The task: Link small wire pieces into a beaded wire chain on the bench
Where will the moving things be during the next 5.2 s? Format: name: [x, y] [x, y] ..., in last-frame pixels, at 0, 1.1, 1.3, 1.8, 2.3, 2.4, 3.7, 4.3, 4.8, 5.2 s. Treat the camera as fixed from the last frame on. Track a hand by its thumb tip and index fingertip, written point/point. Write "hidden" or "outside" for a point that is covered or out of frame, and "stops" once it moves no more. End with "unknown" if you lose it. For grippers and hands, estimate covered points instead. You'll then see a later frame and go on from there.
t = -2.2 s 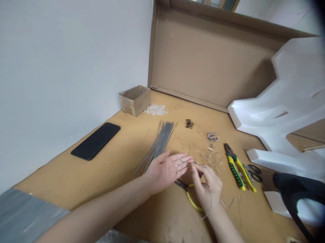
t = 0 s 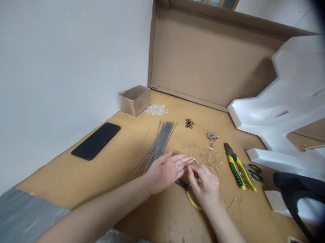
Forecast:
thin curved silver wire: [204, 171] [204, 166] [203, 172] [200, 178] [197, 178] [197, 178] [195, 178] [196, 179] [198, 179] [210, 196]
left hand: [173, 152]/[187, 155] [180, 158]/[179, 159] [179, 155]/[177, 160] [179, 156]/[180, 157] [180, 155]/[176, 159] [180, 155]/[176, 159] [182, 164]/[180, 168] [185, 165]/[184, 166] [185, 165]/[185, 166] [184, 165]/[184, 169]
right hand: [191, 171]/[187, 169] [193, 165]/[191, 167] [188, 169]/[185, 169] [186, 168]/[183, 171] [184, 167]/[182, 170] [183, 167]/[181, 171] [183, 167]/[181, 173] [185, 171]/[184, 175] [186, 169]/[185, 174] [187, 168]/[186, 174]

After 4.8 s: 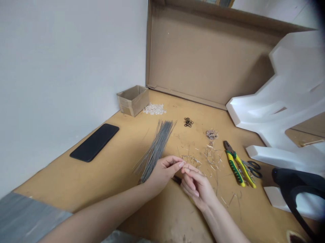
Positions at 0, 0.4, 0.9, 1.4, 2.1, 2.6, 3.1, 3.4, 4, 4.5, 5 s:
thin curved silver wire: [197, 178] [210, 194] [210, 174] [212, 193] [213, 192] [213, 188] [199, 199] [198, 195] [196, 198] stops
left hand: [184, 164]/[184, 165] [183, 164]/[183, 168] [178, 158]/[174, 163] [181, 161]/[179, 168] [177, 158]/[174, 163] [177, 158]/[172, 165] [171, 148]/[187, 154] [169, 148]/[190, 154] stops
right hand: [185, 168]/[184, 173] [186, 167]/[185, 173] [189, 169]/[186, 171] [188, 166]/[187, 172] [190, 165]/[189, 173] [191, 164]/[189, 172] [184, 168]/[186, 178] [186, 169]/[185, 175] [185, 171]/[185, 178] stops

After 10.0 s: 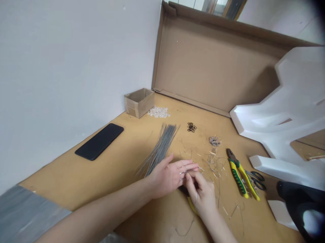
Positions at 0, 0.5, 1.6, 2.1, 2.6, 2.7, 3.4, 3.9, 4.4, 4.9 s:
thin curved silver wire: [196, 208] [194, 208] [205, 211] [208, 179] [204, 184] [203, 183] [204, 184] [205, 184] [204, 184] [208, 188]
left hand: [174, 154]/[194, 161] [173, 153]/[194, 162] [174, 153]/[194, 162] [183, 161]/[183, 161] [190, 172]/[188, 172] [190, 171]/[187, 171] [191, 172]/[186, 174] [188, 167]/[182, 171] [194, 178]/[188, 181] [190, 178]/[182, 180]
right hand: [187, 177]/[185, 181] [188, 178]/[185, 179] [187, 175]/[185, 183] [193, 169]/[191, 176] [190, 171]/[189, 179] [189, 172]/[187, 180] [189, 174]/[186, 182] [190, 172]/[186, 181] [190, 173]/[187, 170] [191, 171]/[187, 175]

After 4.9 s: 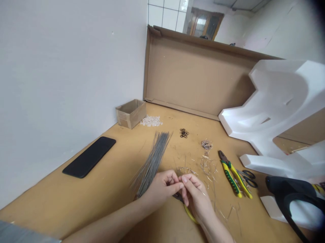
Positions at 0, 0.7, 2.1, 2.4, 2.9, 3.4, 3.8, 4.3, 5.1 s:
thin curved silver wire: [201, 191] [195, 188] [189, 182] [193, 190] [208, 203] [196, 207] [194, 208] [192, 210] [192, 213]
left hand: [183, 184]/[176, 186] [178, 174]/[173, 178] [175, 168]/[170, 172] [179, 174]/[175, 178] [165, 160]/[180, 161] [163, 159]/[182, 162] stops
right hand: [183, 177]/[180, 181] [182, 177]/[180, 185] [198, 172]/[194, 167] [179, 183]/[177, 180] [185, 174]/[185, 182] [182, 179]/[183, 187] stops

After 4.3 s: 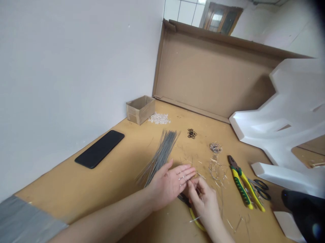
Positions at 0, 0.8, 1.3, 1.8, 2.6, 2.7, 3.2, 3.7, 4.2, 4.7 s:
thin curved silver wire: [199, 217] [200, 220] [198, 220] [198, 220] [197, 224] stops

